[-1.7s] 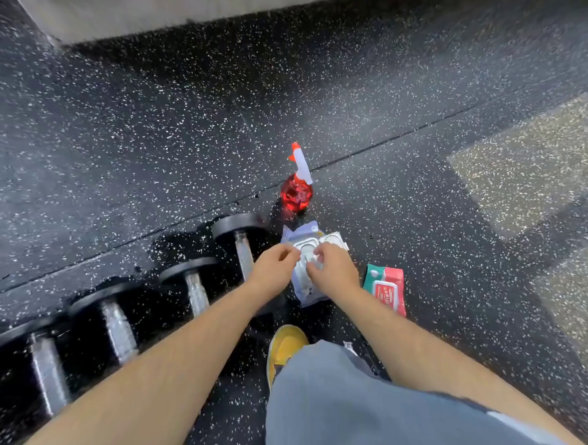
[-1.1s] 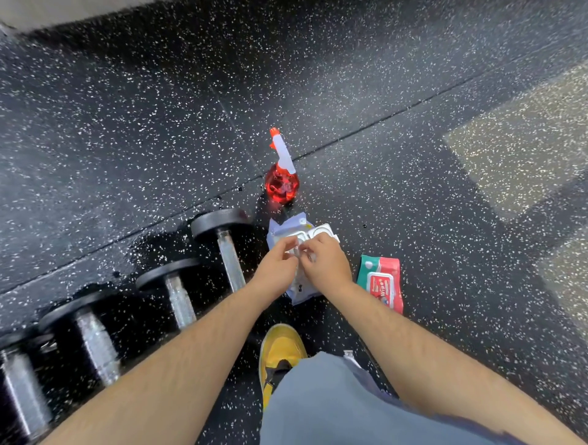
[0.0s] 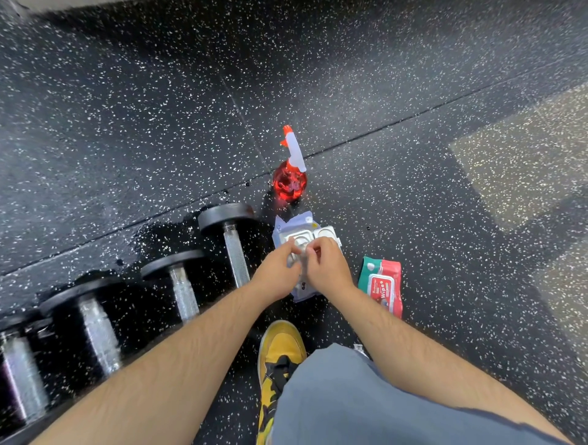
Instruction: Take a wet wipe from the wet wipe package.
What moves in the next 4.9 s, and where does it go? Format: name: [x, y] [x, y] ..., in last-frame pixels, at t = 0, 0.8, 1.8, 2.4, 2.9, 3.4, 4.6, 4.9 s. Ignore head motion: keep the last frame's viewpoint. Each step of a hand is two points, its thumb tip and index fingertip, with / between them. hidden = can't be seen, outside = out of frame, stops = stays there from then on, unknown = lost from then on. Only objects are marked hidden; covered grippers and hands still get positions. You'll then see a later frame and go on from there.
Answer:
white wet wipe: hidden [309, 246] [303, 236] [287, 249] [278, 252] [267, 257] [229, 260] [219, 264]
white wet wipe: hidden hidden hidden hidden [302, 242] [320, 233] [346, 224] [346, 224]
left hand: [298, 262]/[305, 254] [302, 258]/[307, 250] [304, 245]/[291, 243] [285, 249]/[276, 238] [269, 256]/[259, 241] [263, 245]/[264, 239] [214, 256]/[211, 248] [185, 256]/[186, 251]
right hand: [309, 251]/[309, 252] [313, 252]/[315, 258] [315, 241]/[316, 245] [303, 237]/[299, 242] [317, 233]/[312, 239] [317, 243]/[321, 225] [246, 259]/[249, 249] [249, 239]/[248, 240]

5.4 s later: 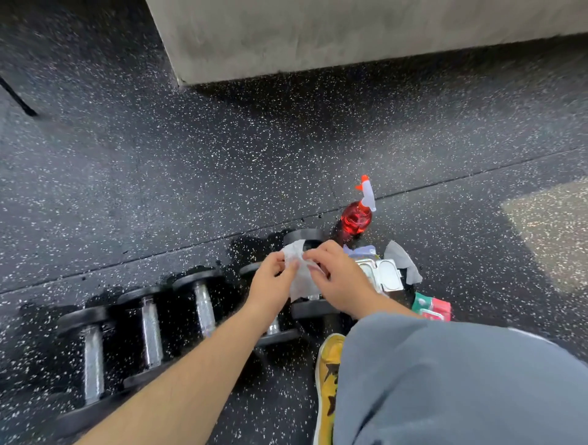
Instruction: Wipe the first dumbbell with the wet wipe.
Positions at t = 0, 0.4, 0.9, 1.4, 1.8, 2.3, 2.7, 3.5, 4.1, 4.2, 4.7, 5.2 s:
white wet wipe: [299, 270] [306, 276] [321, 272] [311, 266] [307, 254] [302, 256] [302, 254] [302, 256] [301, 256] [300, 259] [301, 261] [300, 267]
left hand: [296, 260]/[296, 259] [312, 283]/[311, 281] [317, 272]/[311, 273] [314, 271]/[324, 267] [327, 298]/[296, 287] [324, 302]/[297, 306] [332, 302]/[296, 306] stops
right hand: [312, 267]/[303, 258] [321, 278]/[313, 280] [331, 264]/[330, 268] [320, 266]/[313, 261] [312, 260]/[311, 258] [314, 274]/[308, 270] [306, 262]/[307, 264] [311, 271]/[308, 270] [309, 264]/[307, 267] [310, 268]/[306, 272] [309, 264]/[306, 267] [304, 271]/[304, 277]

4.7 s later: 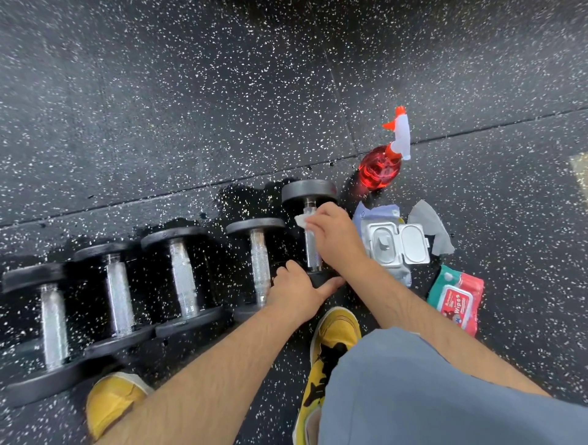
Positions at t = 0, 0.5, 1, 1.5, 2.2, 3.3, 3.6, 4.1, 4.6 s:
white wet wipe: [303, 220] [302, 228] [309, 224] [302, 226] [309, 220] [307, 233] [310, 224] [301, 250] [302, 248]
right hand: [312, 225]/[309, 229] [306, 234]/[305, 241] [312, 233]/[308, 230] [306, 228]/[304, 234] [312, 229]/[309, 225] [307, 238]/[305, 236] [311, 231]/[309, 228] [303, 255]/[301, 254] [306, 251]/[304, 251]

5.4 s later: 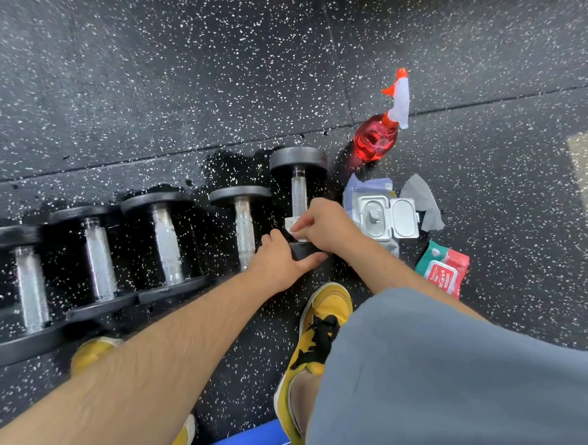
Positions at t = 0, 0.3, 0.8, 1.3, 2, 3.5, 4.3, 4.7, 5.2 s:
white wet wipe: [293, 226] [293, 230] [295, 231] [295, 225] [304, 187] [307, 192] [307, 189] [311, 189] [305, 194]
black dumbbell with chrome handle: [300, 204] [299, 204] [299, 204] [300, 203] [301, 208] [312, 217] stops
left hand: [326, 257]/[281, 241] [327, 257]/[283, 241] [325, 256]/[281, 242] [327, 256]/[281, 242] [314, 275]/[283, 244] [302, 273]/[307, 251] stops
right hand: [294, 233]/[292, 230] [295, 238]/[292, 235] [298, 239]/[296, 238] [296, 230]/[296, 227] [298, 187]/[297, 183] [319, 196]/[313, 189] [313, 208]/[309, 203] [318, 200]/[315, 200] [311, 199]/[305, 199]

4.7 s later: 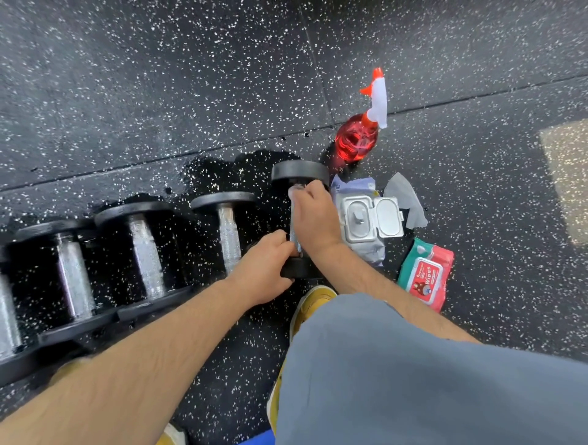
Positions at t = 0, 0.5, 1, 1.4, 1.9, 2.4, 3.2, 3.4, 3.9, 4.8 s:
white wet wipe: [294, 192] [288, 198] [289, 199] [289, 201] [287, 216] [287, 209] [286, 213] [289, 216] [288, 211] [290, 230]
right hand: [302, 203]/[298, 203] [294, 203]/[288, 203] [295, 204]/[293, 206] [300, 214]/[294, 209] [297, 221]/[292, 219] [295, 211]/[291, 209] [293, 217]/[289, 219] [297, 219]/[295, 220] [292, 216]/[288, 213] [293, 228]/[290, 228]

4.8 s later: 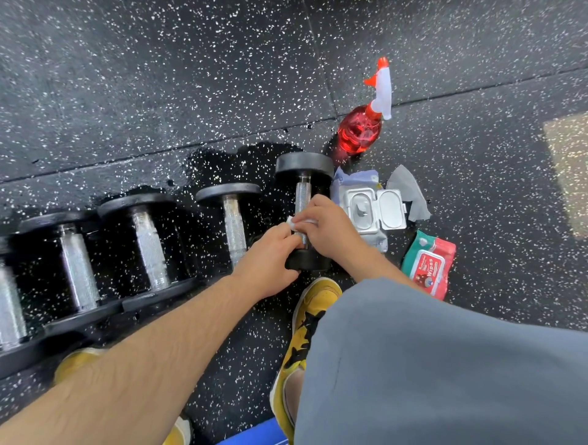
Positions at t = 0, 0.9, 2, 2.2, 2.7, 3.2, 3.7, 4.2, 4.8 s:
white wet wipe: [293, 222] [298, 228] hidden hidden [304, 190] [309, 190] [302, 186] [299, 186] [290, 185]
black dumbbell with chrome handle: [302, 212] [302, 211] [303, 211] [304, 211] [303, 212] [303, 212] [295, 209] stops
left hand: [300, 268]/[304, 249] [297, 270]/[299, 252] [296, 267]/[294, 250] [297, 265]/[295, 251] [296, 267]/[293, 251] [301, 271]/[289, 246] [296, 265]/[301, 239] [288, 271]/[289, 245] [284, 266]/[290, 247]
right hand: [296, 221]/[293, 221] [292, 230]/[290, 228] [303, 243]/[298, 251] [306, 240]/[301, 251] [312, 192]/[307, 190] [299, 190]/[309, 185] [293, 188]/[303, 182] [294, 187]/[288, 183] [298, 188]/[289, 183]

